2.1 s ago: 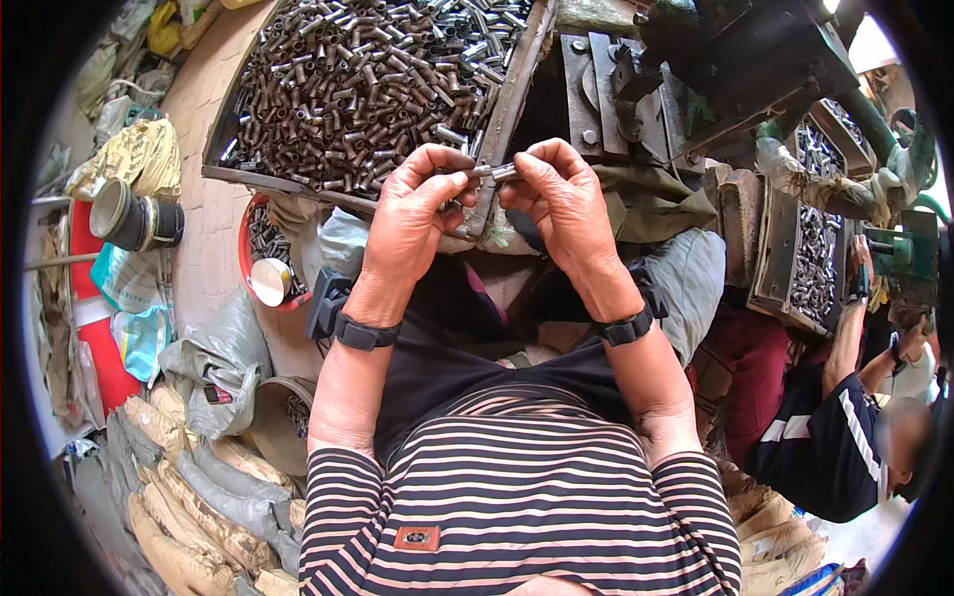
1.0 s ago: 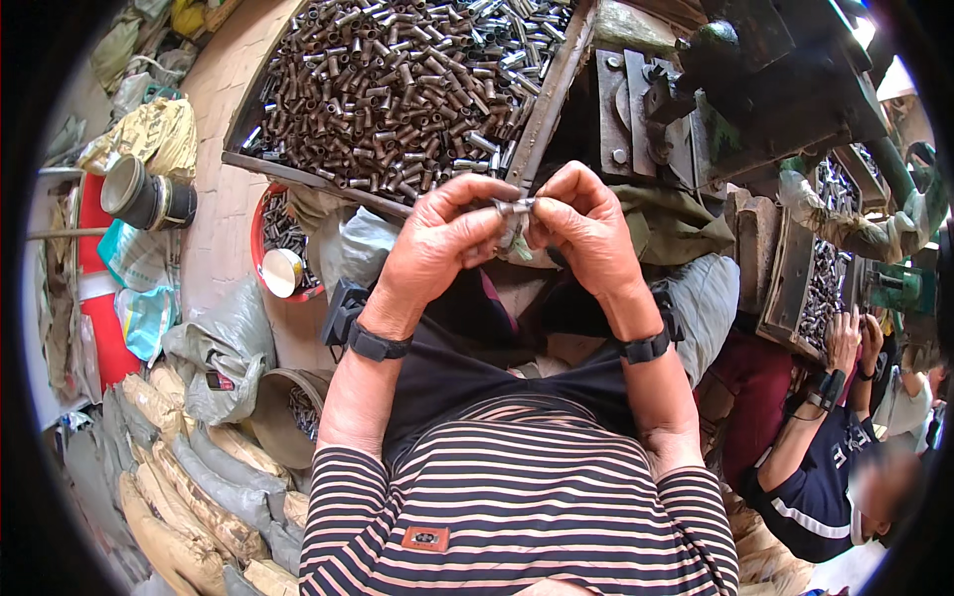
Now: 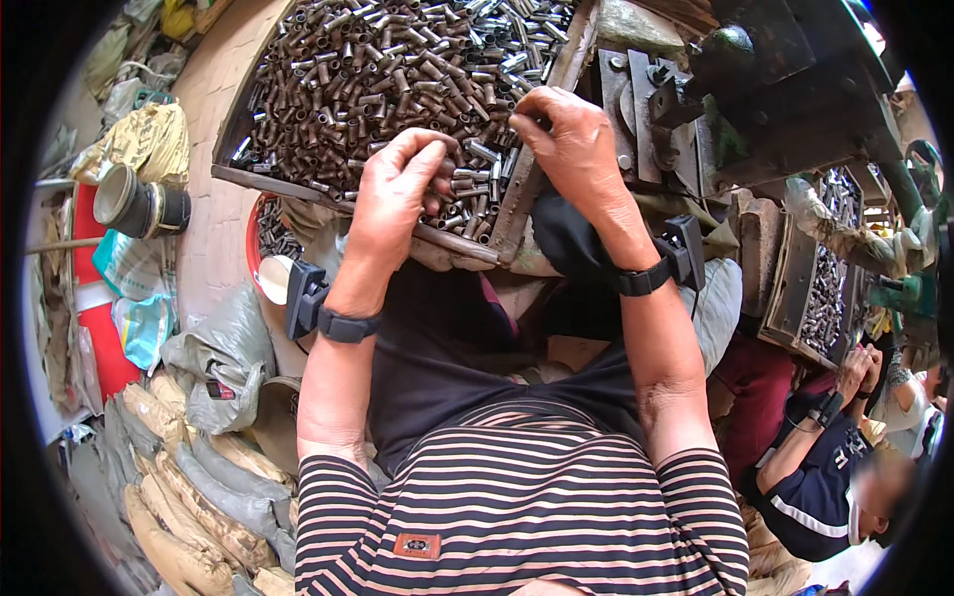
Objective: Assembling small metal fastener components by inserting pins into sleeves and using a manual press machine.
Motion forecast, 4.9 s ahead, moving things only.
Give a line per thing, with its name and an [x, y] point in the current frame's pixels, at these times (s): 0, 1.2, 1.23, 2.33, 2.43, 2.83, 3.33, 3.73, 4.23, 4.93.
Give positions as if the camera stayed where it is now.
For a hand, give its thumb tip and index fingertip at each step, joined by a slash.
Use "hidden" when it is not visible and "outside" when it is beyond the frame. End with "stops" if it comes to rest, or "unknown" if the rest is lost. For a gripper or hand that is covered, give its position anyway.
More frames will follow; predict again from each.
handful of metal sleeves: [443, 176] [463, 187] [465, 191] [488, 210] [487, 210] [492, 214] [501, 227] [456, 178] [457, 181] [473, 190]
silver metal pin: hidden [496, 171] [496, 172] [534, 210] [551, 210] [542, 194] [533, 206] hidden hidden hidden
silver metal pin: hidden hidden hidden hidden hidden hidden hidden hidden [505, 123] [494, 150]
left hand: [436, 148]/[448, 145] [458, 172]/[467, 151] [462, 174]/[472, 154] [489, 184]/[494, 175] [490, 186]/[493, 174] [497, 191]/[500, 183] [513, 198]/[518, 194] [431, 142]/[450, 144] [452, 143]/[465, 140] [478, 159]/[490, 150]
right hand: [513, 123]/[525, 116] [505, 180]/[511, 175] [509, 179]/[513, 177] [538, 225]/[530, 201] [561, 207]/[557, 195] [568, 192]/[568, 193] [545, 210]/[549, 211] [528, 120]/[540, 112] [517, 132]/[523, 121] [521, 154]/[525, 143]

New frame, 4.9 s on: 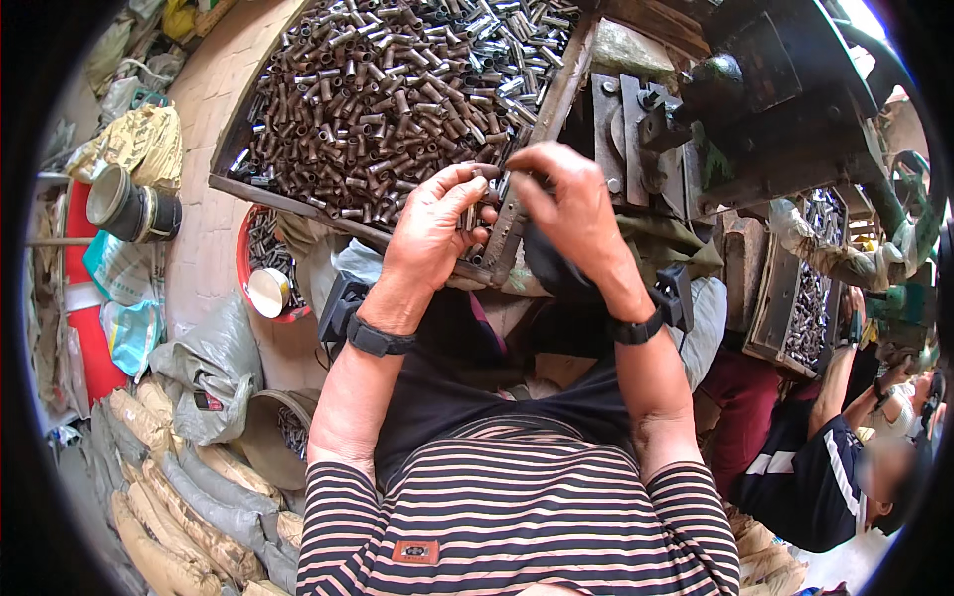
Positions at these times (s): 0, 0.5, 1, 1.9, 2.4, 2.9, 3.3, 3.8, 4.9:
handful of metal sleeves: [471, 212] [486, 203] [462, 203] [518, 233] [530, 246] [545, 257] [553, 272] [569, 263] [587, 272]
silver metal pin: hidden hidden hidden [572, 242] [571, 259] [596, 246] [597, 259] [590, 245] hidden
left hand: [477, 181]/[488, 173] [491, 169]/[489, 170] [466, 168]/[466, 172] [545, 238]/[539, 230] [560, 252]/[556, 243] [521, 207]/[564, 218] [555, 238]/[574, 226] [542, 220]/[587, 222] [592, 236]/[597, 242]
right hand: [519, 177]/[523, 167] [537, 117]/[544, 101] [531, 120]/[537, 108] [594, 244]/[589, 235] [589, 259]/[585, 252] [617, 252]/[614, 244] [620, 265]/[615, 258] [594, 265]/[609, 250] [633, 254]/[621, 269]

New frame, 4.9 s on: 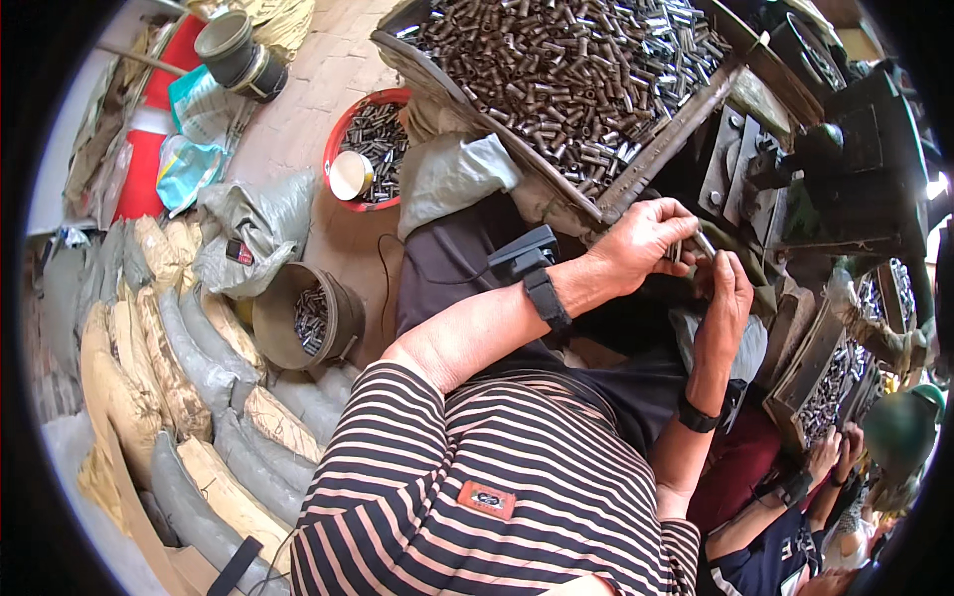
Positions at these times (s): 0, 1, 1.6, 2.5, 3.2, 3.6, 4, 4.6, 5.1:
green press handwheel with cloth-wrapped handle: [899, 283] [899, 283] [899, 283] [899, 283] [940, 313] hidden [934, 302] [941, 287] [934, 304]
handful of metal sleeves: [678, 249] [675, 270] [690, 271] [713, 250] [718, 166] [732, 162] [746, 155] [740, 158] [744, 145]
left hand: [694, 220]/[694, 229] [705, 275]/[702, 272] [709, 256]/[707, 260] [717, 242]/[716, 242] [724, 155]/[721, 154] [743, 150]/[739, 153] [750, 156]/[741, 149] [752, 142]/[744, 144] [746, 144]/[736, 135]
right hand: [719, 251]/[703, 262] [715, 282]/[708, 284] [717, 269]/[709, 279] [765, 283]/[756, 280] [886, 358]/[884, 328] [914, 320]/[914, 321] [873, 312]/[876, 319] [909, 315]/[910, 317] [876, 306]/[880, 311]

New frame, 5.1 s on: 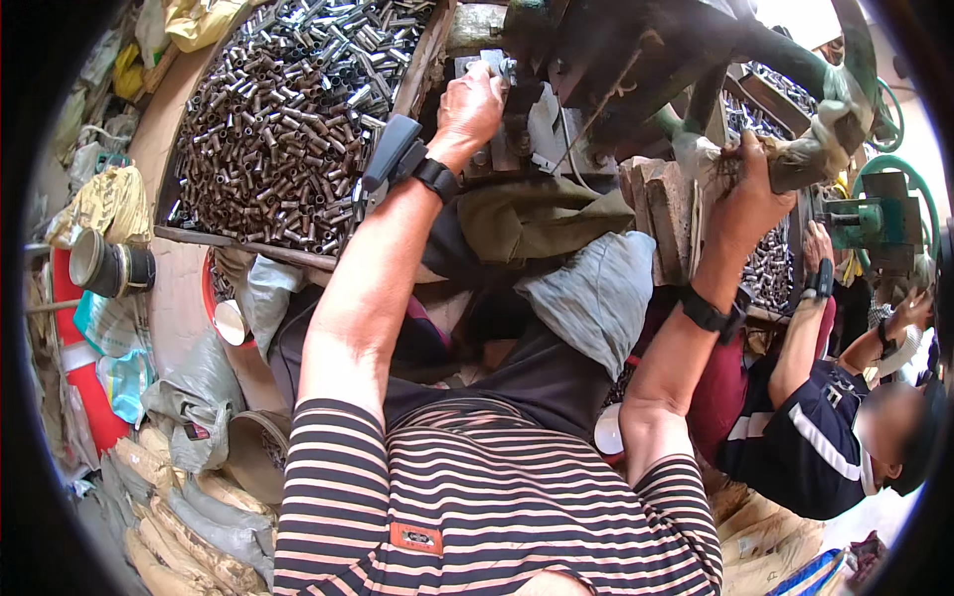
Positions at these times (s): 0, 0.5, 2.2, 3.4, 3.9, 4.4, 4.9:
green press handwheel with cloth-wrapped handle: [812, 82] [815, 61] [814, 62] [783, 53] stops
handful of metal sleeves: [501, 80] [492, 101] hidden hidden hidden hidden hidden
left hand: [501, 78]/[489, 77] [493, 79]/[490, 80] [419, 86]/[402, 64] [273, 122]/[267, 109] [266, 126]/[253, 114] [241, 129]/[224, 124] [262, 93]/[234, 87]
right hand: [746, 137]/[755, 138] [787, 124]/[791, 126] [785, 176]/[784, 169] [519, 173]/[523, 180] [479, 200]/[489, 206] [474, 213]/[483, 219] [463, 227]/[472, 229]

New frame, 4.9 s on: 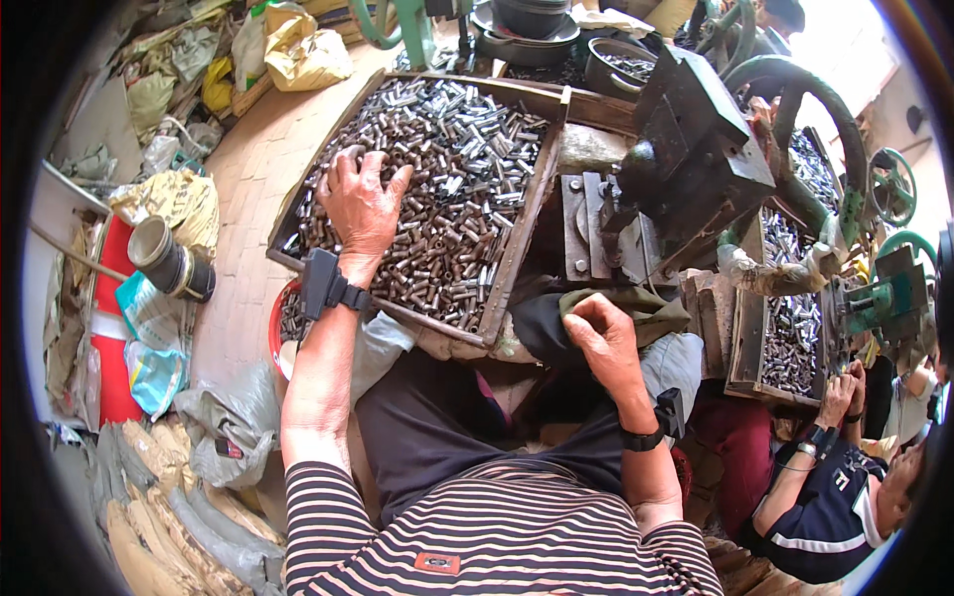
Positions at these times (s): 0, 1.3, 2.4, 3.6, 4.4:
left hand: [408, 170]/[382, 155] [465, 126]/[462, 101] [469, 181]/[466, 159] [489, 222]/[496, 197] [459, 242]/[469, 201]
right hand: [569, 320]/[574, 322] [592, 336]/[598, 342] [566, 318]/[574, 322] [572, 333]/[579, 339] [538, 292]/[545, 290]

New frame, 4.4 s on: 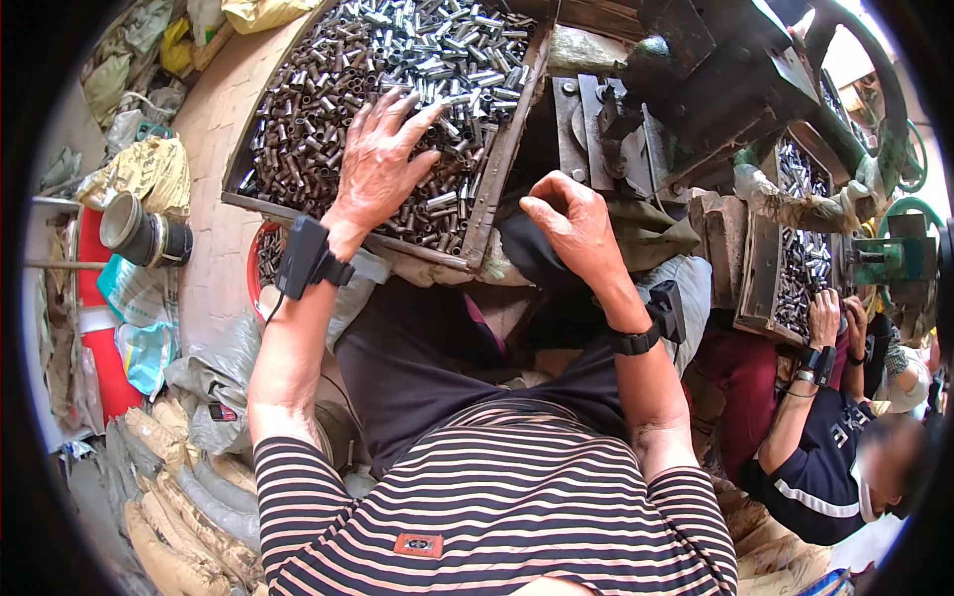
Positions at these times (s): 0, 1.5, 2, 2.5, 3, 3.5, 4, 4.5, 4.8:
silver metal pin: hidden [545, 192] [584, 234] [538, 221] [511, 199] [513, 223] [514, 228] [503, 277] [490, 266]
brown metal sleeve: hidden hidden hidden [451, 177] [485, 196] [493, 222] [494, 226] [485, 277] [480, 266]
left hand: [433, 152]/[442, 104] [466, 154]/[459, 144] [450, 156]/[447, 154] [441, 175]/[444, 171] [466, 195]/[476, 186] [478, 226]/[486, 216] [479, 237]/[487, 227] [481, 284]/[490, 261] [473, 266]/[482, 251]
right hand: [529, 204]/[537, 201] [555, 190]/[563, 186] [605, 235]/[602, 228] [553, 220]/[552, 220] [530, 199]/[526, 200] [533, 220]/[528, 223] [533, 226]/[529, 228] [521, 273]/[517, 273] [503, 258]/[500, 262]

